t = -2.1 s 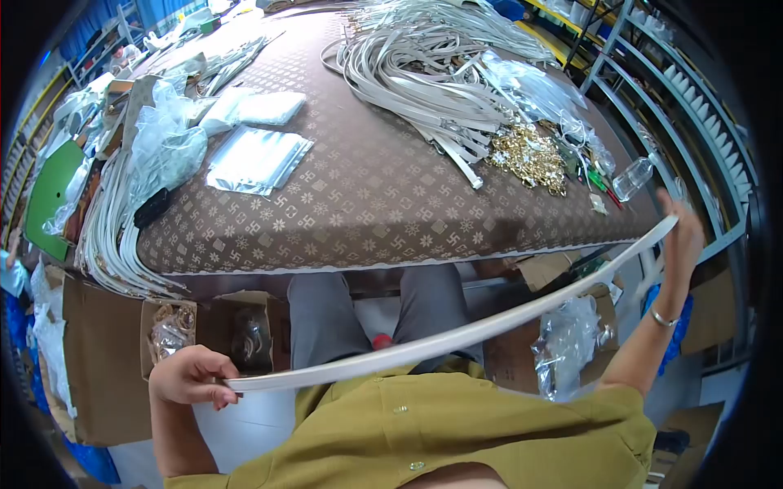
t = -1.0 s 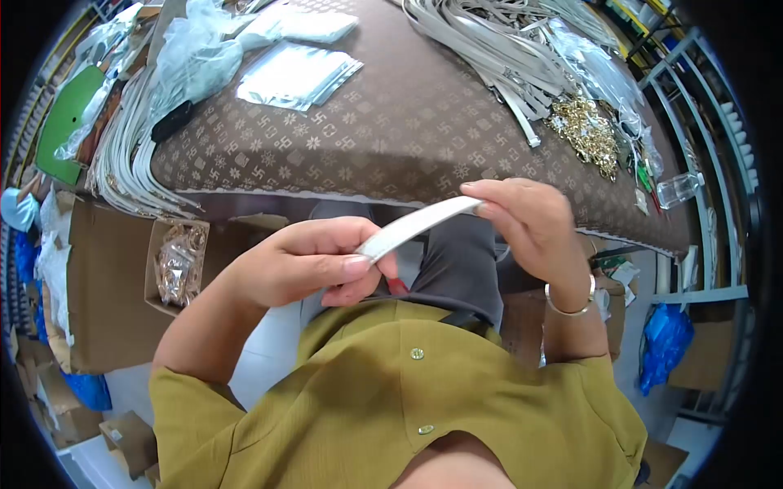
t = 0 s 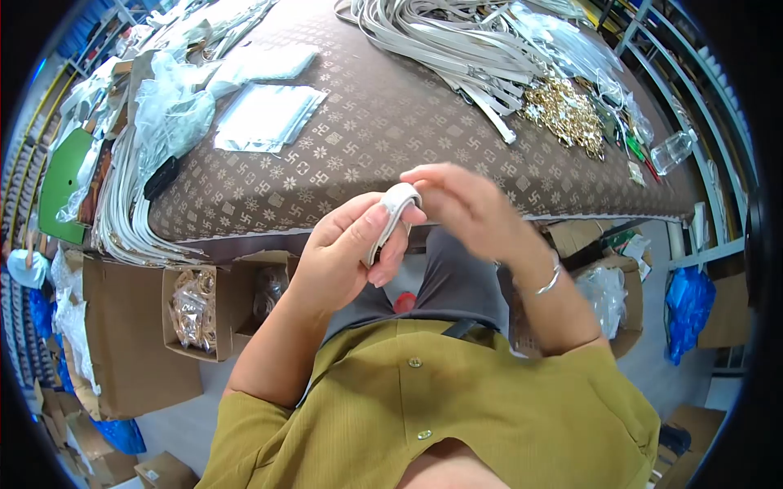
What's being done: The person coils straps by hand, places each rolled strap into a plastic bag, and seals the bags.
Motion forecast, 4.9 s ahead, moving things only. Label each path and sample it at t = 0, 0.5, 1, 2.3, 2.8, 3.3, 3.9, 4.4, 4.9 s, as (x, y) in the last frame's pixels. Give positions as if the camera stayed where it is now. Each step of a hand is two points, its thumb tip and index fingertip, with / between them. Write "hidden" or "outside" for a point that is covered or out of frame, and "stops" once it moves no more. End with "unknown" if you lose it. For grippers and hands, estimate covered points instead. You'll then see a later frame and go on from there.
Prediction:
white strap with metal clasps: (395, 210) (381, 193) (412, 184) (435, 209) (388, 215) (369, 177) (428, 184) (436, 229) (410, 146)
left hand: (379, 208)/(422, 217) (370, 173)/(404, 155) (408, 187)/(414, 168) (442, 236)/(433, 217) (335, 191)/(410, 225) (359, 166)/(384, 132) (431, 202)/(425, 177) (431, 230)/(458, 244) (401, 132)/(432, 131)
right hand: (419, 203)/(409, 189) (407, 231)/(389, 218) (473, 218)/(473, 202) (481, 244)/(480, 217) (457, 227)/(443, 211) (405, 235)/(389, 225) (487, 268)/(474, 246) (462, 198)/(453, 189) (403, 186)/(430, 112)

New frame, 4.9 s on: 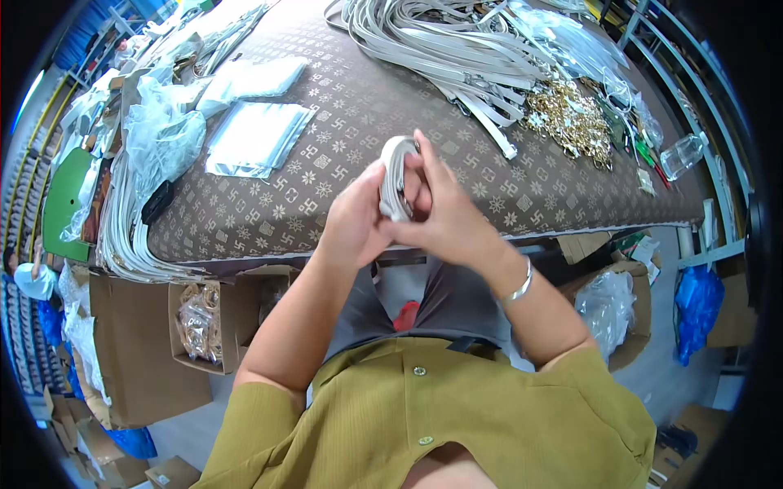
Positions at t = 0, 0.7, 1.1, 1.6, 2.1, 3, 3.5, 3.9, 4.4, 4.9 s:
white strap with metal clasps: (395, 178) (396, 160) (396, 162) (397, 161) (399, 233) (428, 219) (416, 184) (395, 200) (385, 146) (409, 185)
clear plastic zip bag: hidden hidden (255, 131) (260, 130) (385, 151) (377, 153) (382, 152) (356, 171) (383, 144) (407, 179)
left hand: (383, 165)/(419, 160) (369, 175)/(378, 158) (282, 132)/(274, 125) (284, 137)/(283, 137) (380, 187)/(380, 187) (383, 175)/(385, 176) (355, 183)/(362, 176) (367, 176)/(388, 166) (413, 219)/(405, 177) (386, 192)/(391, 172)
right hand: (388, 223)/(418, 136) (391, 188)/(407, 134) (396, 180)/(409, 135) (399, 180)/(410, 134) (405, 257)/(406, 193) (431, 245)/(440, 174) (400, 212)/(435, 162) (393, 231)/(419, 180) (405, 202)/(409, 189) (444, 186)/(441, 170)

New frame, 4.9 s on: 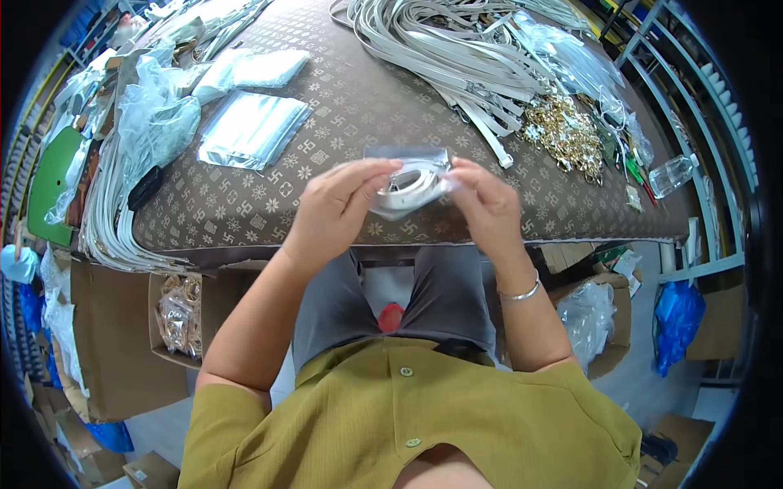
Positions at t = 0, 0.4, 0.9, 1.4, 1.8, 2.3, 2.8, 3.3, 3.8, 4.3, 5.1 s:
white strap with metal clasps: (409, 187) (430, 219) (428, 219) (413, 218) (395, 233) (336, 301) (230, 313) (161, 298) (161, 298) hidden hidden
clear plastic zip bag: (407, 181) (431, 202) (432, 209) (416, 202) (398, 215) (336, 301) (225, 305) (160, 294) (160, 294) hidden hidden
left hand: (389, 193)/(394, 173) (410, 182)/(403, 165) (444, 176)/(432, 166) (397, 181)/(390, 171) (332, 211)/(325, 207) (307, 292)/(303, 291) (186, 342)/(179, 338) unknown
right hand: (445, 190)/(443, 175) (473, 152)/(466, 142) (459, 172)/(452, 158) (465, 167)/(460, 163) (470, 175)/(464, 172) (346, 291)/(341, 284) (331, 232)/(328, 227) unknown

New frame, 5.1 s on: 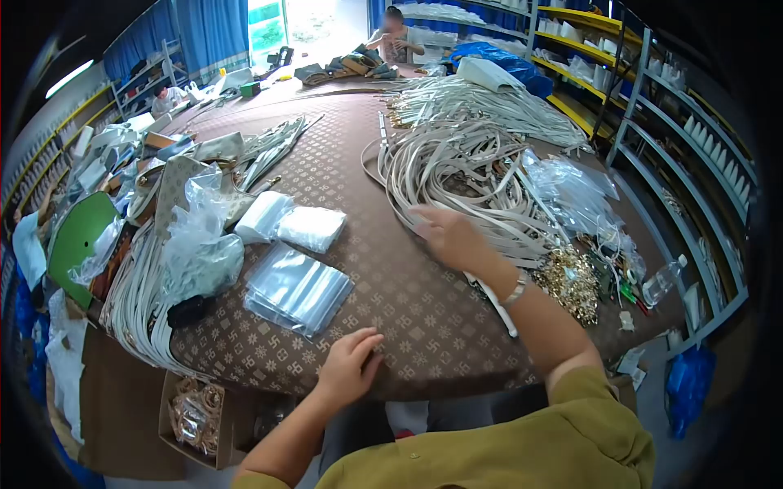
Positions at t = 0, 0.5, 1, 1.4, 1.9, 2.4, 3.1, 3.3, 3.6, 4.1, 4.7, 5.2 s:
white strap with metal clasps: hidden hidden hidden (455, 214) (430, 133) (703, 317) (470, 466) outside (407, 477) (383, 437) (436, 428) (409, 429)
left hand: (378, 356)/(381, 336) (373, 356)/(373, 332) (373, 353)/(376, 332) (391, 349)/(394, 329) (380, 341)/(381, 317) (623, 387)/(636, 313) outside outside (359, 488)/outside (334, 484)/(358, 484) (422, 433)/(430, 419) (395, 428)/(417, 442)
right hand: (422, 227)/(414, 210) (374, 193)/(375, 191) (423, 166)/(427, 171) (437, 218)/(449, 209) (435, 116)/(426, 125) unknown

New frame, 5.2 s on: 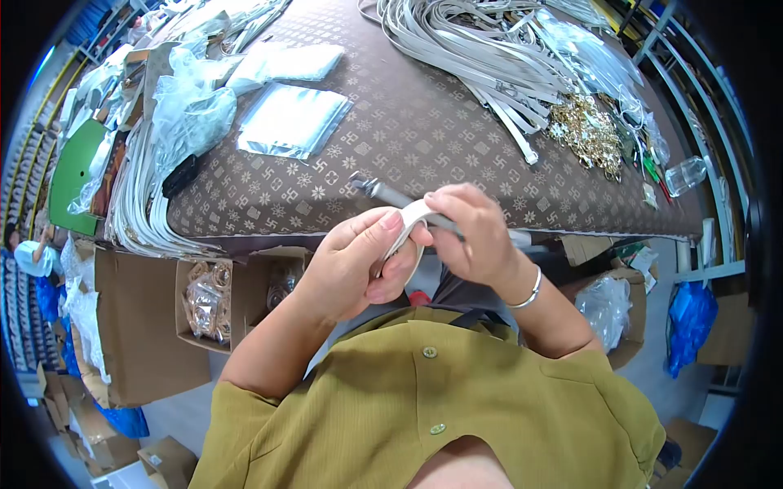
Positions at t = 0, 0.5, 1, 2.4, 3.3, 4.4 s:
white strap with metal clasps: (411, 220) (370, 201) (470, 239) (479, 282) (471, 321) (485, 310)
left hand: (392, 214)/(423, 239) (344, 154)/(368, 132) (400, 233)/(387, 199) (479, 273)/(474, 255) (467, 307)/(488, 337) (487, 330)/(477, 329)
right hand: (439, 212)/(427, 189) (416, 266)/(410, 273) (550, 275)/(553, 270) (507, 338)/(516, 336) (491, 283)/(485, 276) (522, 277)/(517, 261)

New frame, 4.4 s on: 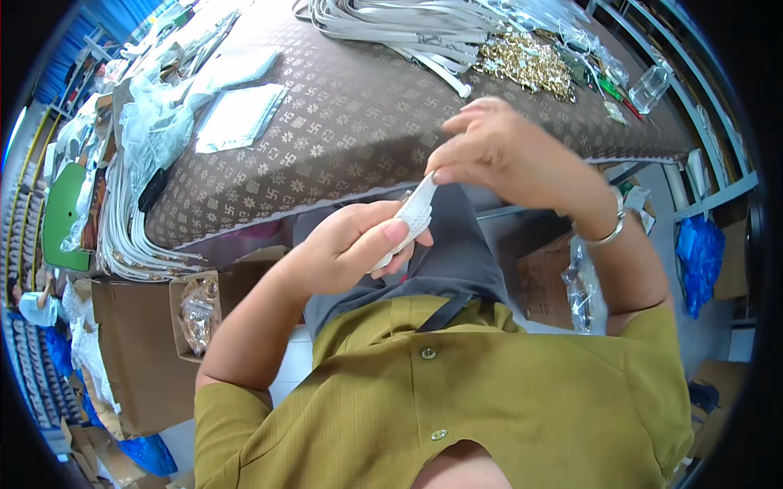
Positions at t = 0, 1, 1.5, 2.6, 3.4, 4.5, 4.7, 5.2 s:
white strap with metal clasps: (411, 218) (370, 101) (361, 108) (375, 166) (380, 169) (355, 127) (357, 128) (341, 93)
clear plastic zip bag: hidden hidden (234, 104) (345, 99) (360, 99) (312, 114) (315, 114) (338, 92)
left hand: (413, 235)/(415, 248) (360, 118)/(362, 102) (282, 101)/(280, 90) (358, 131)/(355, 128) (354, 108)/(354, 105) (343, 121)/(356, 111) (338, 116)/(357, 106) (371, 134)/(352, 104)
right hand: (444, 173)/(435, 158) (380, 125)/(382, 76) (362, 125)/(377, 84) (379, 181)/(374, 131) (384, 184)/(373, 132) (354, 156)/(375, 103) (363, 159)/(382, 118) (380, 133)/(376, 123)

